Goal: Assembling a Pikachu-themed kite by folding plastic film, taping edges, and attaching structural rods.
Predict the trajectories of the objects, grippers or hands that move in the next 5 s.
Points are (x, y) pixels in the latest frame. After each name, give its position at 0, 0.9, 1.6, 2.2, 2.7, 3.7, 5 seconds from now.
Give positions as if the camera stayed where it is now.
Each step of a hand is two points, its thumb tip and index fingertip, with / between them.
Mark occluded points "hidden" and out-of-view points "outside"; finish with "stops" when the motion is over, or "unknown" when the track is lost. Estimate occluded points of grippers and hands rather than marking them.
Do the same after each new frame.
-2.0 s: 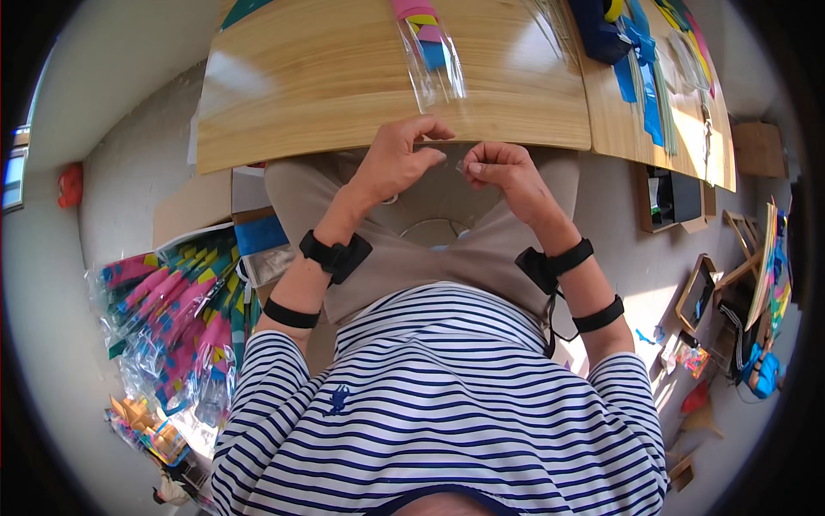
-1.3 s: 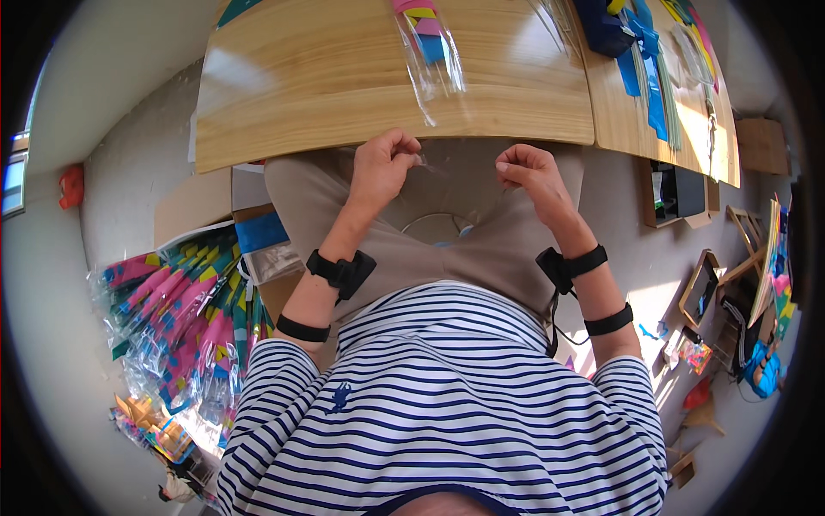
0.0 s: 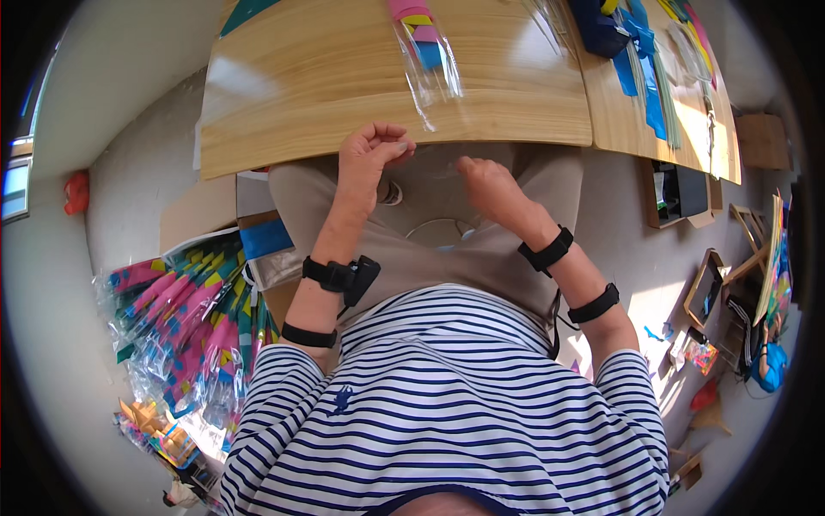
left hand: (404, 146)/(406, 135) (444, 139)/(441, 86) (434, 139)/(432, 131) (425, 151)/(426, 130) (418, 132)/(414, 128) (440, 180)/(448, 139) (442, 162)/(446, 120)
right hand: (472, 175)/(459, 160) (457, 131)/(449, 86) (464, 145)/(454, 96) (461, 157)/(447, 109) (459, 129)/(458, 112) (453, 106)/(458, 104) (456, 156)/(452, 115)

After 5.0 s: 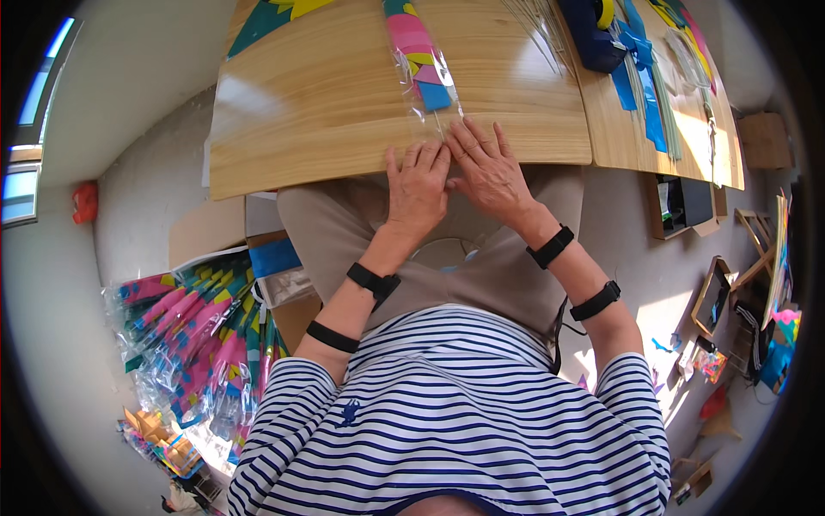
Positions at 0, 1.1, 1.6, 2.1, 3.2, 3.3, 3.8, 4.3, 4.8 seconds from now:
rolled kite in clear plastic sleeve: (412, 41) (415, 44) (412, 30) (398, 41) (303, 116) (303, 126) (140, 401) (199, 427) (231, 352)
left hand: (445, 184)/(448, 144) (431, 177)/(440, 168) (418, 147)/(422, 143) (383, 141)/(379, 108) (252, 246)/(222, 229) (245, 249)/(223, 235) (124, 417)/(123, 413) (190, 444)/(197, 443) (219, 373)/(227, 374)
right hand: (458, 178)/(454, 138) (458, 162)/(448, 136) (474, 145)/(467, 133) (458, 170)/(444, 166) (223, 323)/(202, 325) (212, 348)/(191, 349) (229, 293)/(200, 293) (275, 274)/(256, 276) (315, 240)/(300, 236)

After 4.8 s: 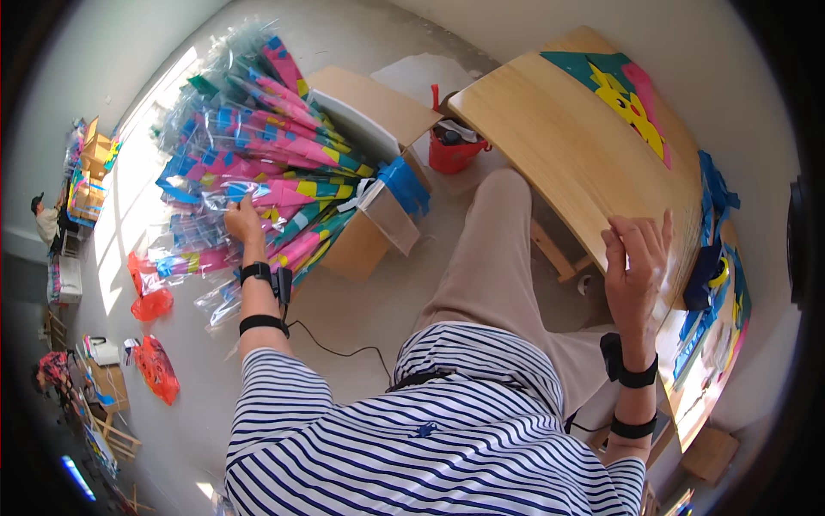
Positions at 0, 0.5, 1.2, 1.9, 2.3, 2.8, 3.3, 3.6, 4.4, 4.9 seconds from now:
rolled kite in clear plastic sleeve: (291, 192) (347, 112) (347, 112) (347, 112) (347, 112) hidden hidden hidden hidden hidden
Pikachu-print plastic kite sheet: (621, 99) (621, 99) (629, 99) (624, 142) (618, 144) (625, 141) (615, 182) (616, 186) (615, 243) (615, 239)
folded Pikachu-print kite sheets: hidden hidden hidden hidden hidden hidden hidden hidden (605, 144) (626, 122)
left hand: (244, 192)/(247, 200) (257, 118)/(242, 103) (599, 127)/(596, 99) (575, 175)/(585, 156) (588, 176)/(595, 157) (587, 166)/(594, 152) (540, 140)/(534, 119) (517, 147)/(516, 131) (571, 156)/(576, 136) (611, 182)/(622, 160)
right hand: (614, 235)/(615, 225) (605, 262)/(623, 237) (592, 276)/(618, 244) (637, 242)/(661, 232) (648, 216)/(655, 221) (675, 193)/(672, 199) (659, 260)/(652, 273) (660, 264)/(653, 279) (657, 332)/(651, 340) (647, 334)/(643, 343)

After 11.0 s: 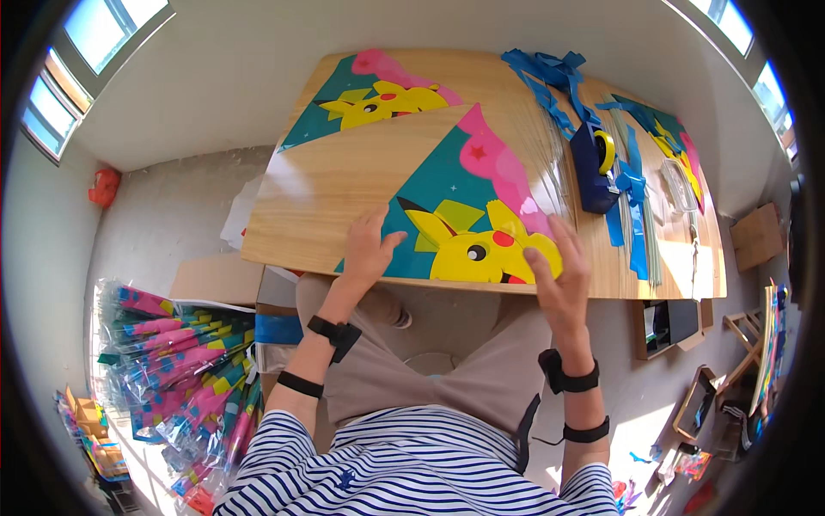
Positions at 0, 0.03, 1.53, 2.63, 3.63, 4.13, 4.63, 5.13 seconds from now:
Pikachu-print plastic kite sheet: (473, 219) (473, 220) (459, 233) (456, 266) (443, 154) (443, 196) stops
left hand: (402, 227)/(385, 202) (405, 230)/(389, 205) (407, 196)/(405, 189) (458, 226)/(450, 216) (296, 178)/(290, 184) (301, 189)/(289, 182) (262, 428)/(391, 366) unknown
right hand: (548, 260)/(570, 220) (513, 257)/(535, 223) (472, 309)/(473, 276) (480, 209)/(486, 225) (585, 253)/(581, 268) (574, 274)/(567, 288) (554, 267)/(552, 280) (547, 286)/(545, 298)

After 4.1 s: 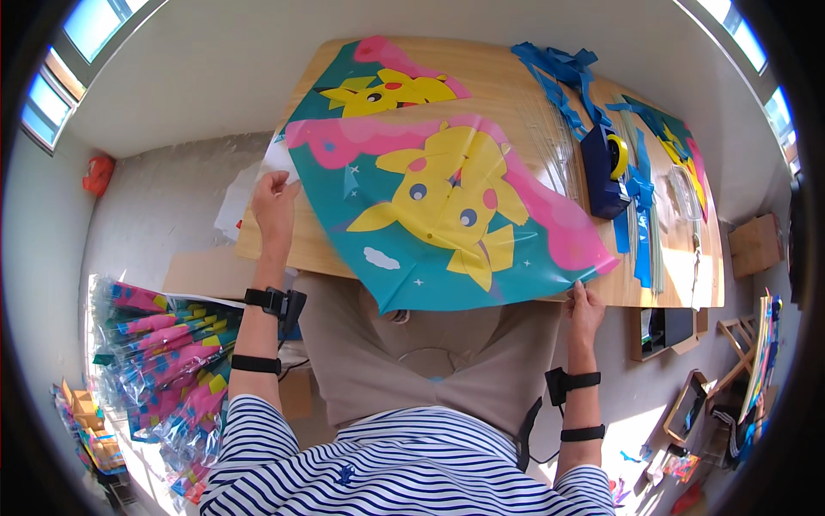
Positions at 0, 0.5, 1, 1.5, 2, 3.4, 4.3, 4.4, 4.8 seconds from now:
Pikachu-print plastic kite sheet: (447, 193) (449, 193) (450, 193) (450, 193) (450, 193) (456, 189) (472, 194) (472, 194) (464, 198)
left hand: (298, 185)/(286, 177) (291, 515)/(426, 452) unknown
right hand: (579, 281)/(571, 295) (561, 276)/(558, 288) (552, 294)/(550, 306) (542, 296)/(541, 307) (538, 298)/(539, 308) (506, 309)/(522, 279) (481, 324)/(499, 292) (475, 329)/(491, 297) (475, 312)/(492, 280)

